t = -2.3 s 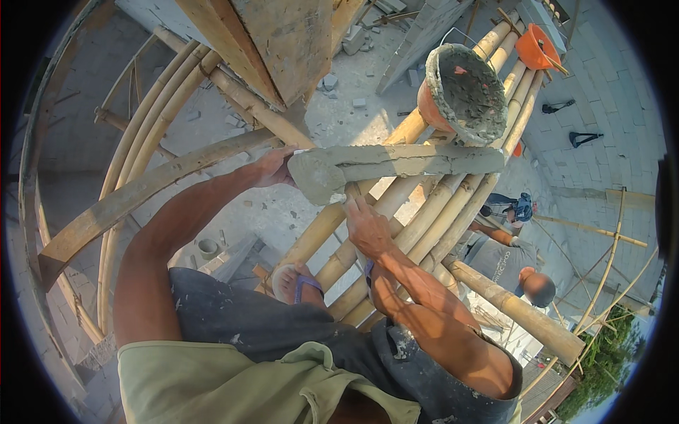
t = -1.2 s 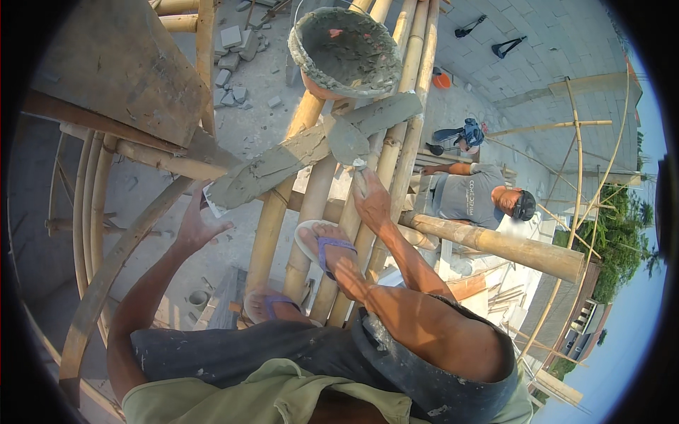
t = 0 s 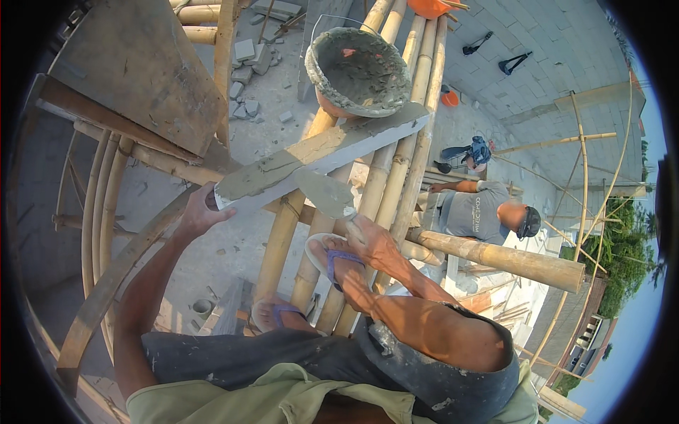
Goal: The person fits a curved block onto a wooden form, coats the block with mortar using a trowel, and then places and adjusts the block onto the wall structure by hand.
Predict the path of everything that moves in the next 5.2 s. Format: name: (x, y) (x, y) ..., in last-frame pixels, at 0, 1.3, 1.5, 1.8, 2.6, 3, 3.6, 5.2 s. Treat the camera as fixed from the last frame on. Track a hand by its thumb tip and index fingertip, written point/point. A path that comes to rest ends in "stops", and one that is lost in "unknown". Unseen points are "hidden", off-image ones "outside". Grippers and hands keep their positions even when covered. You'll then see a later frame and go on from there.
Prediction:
long white concrete block: (321, 155) (320, 158) (326, 155) (319, 159) (323, 156) (327, 153) (318, 159) (261, 249)
mortar trowel: (335, 202) (353, 86) (370, 69) (397, 116) (376, 163) (326, 167) (372, 85) (366, 94)
left hand: (234, 210)/(228, 185) (235, 227)/(222, 191) (237, 224)/(226, 190) (234, 223)/(224, 193) (236, 219)/(224, 192) (235, 216)/(225, 191) (235, 221)/(227, 191) (147, 296)/(152, 288)
right hand: (348, 231)/(353, 212) (370, 87)/(370, 80) (404, 82)/(411, 88) (425, 159)/(412, 153) (370, 201)/(378, 188) (342, 202)/(345, 185) (383, 104)/(384, 101) (393, 165)/(381, 159)

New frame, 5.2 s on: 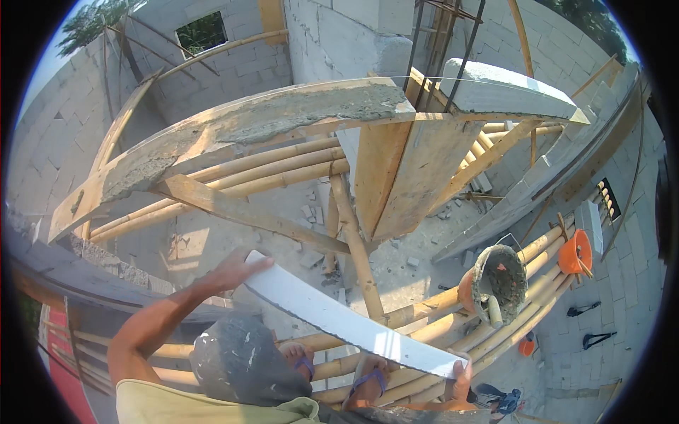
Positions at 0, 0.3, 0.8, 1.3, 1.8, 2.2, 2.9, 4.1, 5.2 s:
long white concrete block: (355, 326) (272, 265) (165, 49) (215, 100) (213, 110) (227, 104) (195, 116) (205, 118) (211, 115)
left hand: (266, 261)/(263, 258) (99, 268)/(111, 204) (41, 166)/(47, 127) (87, 174)/(89, 137) (88, 183)/(92, 144) (77, 168)/(92, 144) (88, 165)/(94, 148) (77, 176)/(87, 156) (114, 162)/(111, 140)
right hand: (462, 356)/(457, 347) (498, 277)/(494, 216) (372, 24)/outside (393, 80)/(373, 42) (400, 87)/(373, 50) (393, 73)/(378, 49) (418, 70)/(388, 45) (401, 83)/(384, 45) (394, 77)/(380, 44)

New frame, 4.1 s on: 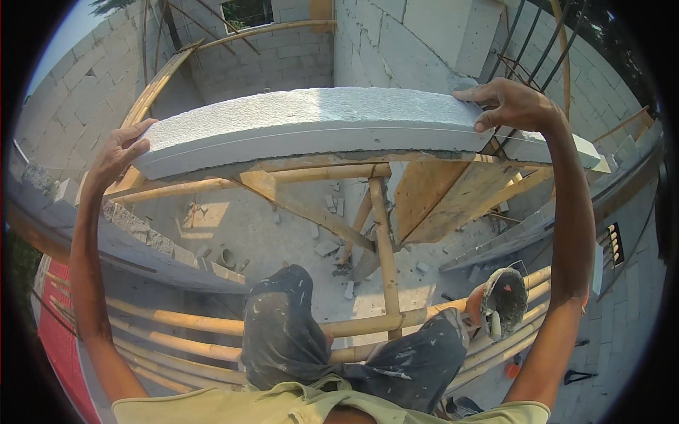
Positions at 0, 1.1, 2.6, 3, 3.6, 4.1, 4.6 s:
long white concrete block: (313, 122) (312, 117) outside outside outside (551, 23) outside
left hand: (148, 142)/(155, 121) (195, 136)/(186, 111) unknown
right hand: (477, 135)/(464, 91) (472, 128)/(460, 87) (442, 48)/(438, 10) (491, 60)/(451, 15) (515, 136)/(482, 71) (472, 124)/(550, 104) (360, 62)/(516, 10)

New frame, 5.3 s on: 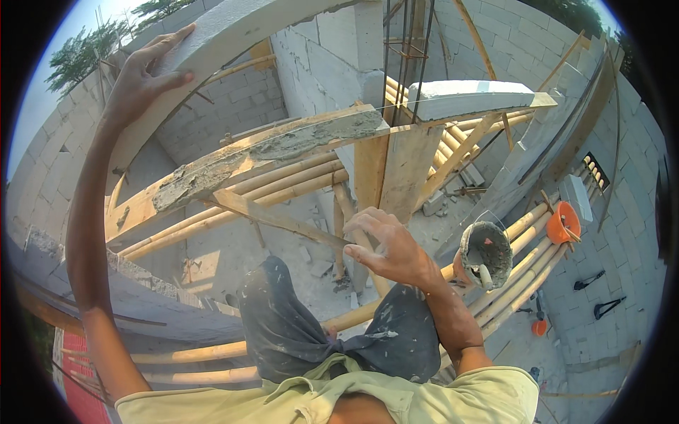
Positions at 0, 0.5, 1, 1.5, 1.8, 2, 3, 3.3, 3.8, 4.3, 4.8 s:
long white concrete block: (217, 37) (265, 123) (271, 134) (271, 137) (273, 137) (274, 136) (274, 138) (273, 139) (273, 145) (269, 145) (256, 152)
left hand: (187, 73)/(188, 27) (228, 152)/(238, 110) (228, 164)/(240, 124) (228, 168)/(240, 127) (227, 169)/(239, 128) (233, 170)/(243, 129) (234, 142)/(237, 130) (232, 145)/(236, 130) (241, 144)/(245, 131) (238, 143)/(237, 133) (235, 146)/(233, 135)
right hand: (351, 245)/(353, 225) (368, 264)/(371, 250) (367, 266)/(371, 255) (385, 76)/(383, 72) (339, 77)/(344, 80) (341, 87)/(349, 97) (342, 91)/(340, 88) (341, 92)/(337, 88) (359, 90)/(353, 86) (361, 88)/(355, 84) unknown

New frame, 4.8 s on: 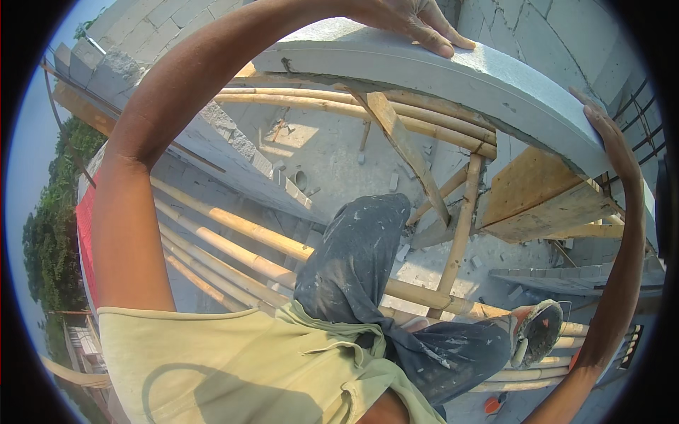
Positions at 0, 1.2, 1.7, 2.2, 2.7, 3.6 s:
long white concrete block: (456, 79) (476, 78) (479, 83) (466, 80) (439, 72) (471, 82)
left hand: (439, 56)/(433, 39) (439, 58)/(439, 42) (444, 60)/(440, 46) (448, 64)/(449, 45) outside (423, 16)/(417, 7)

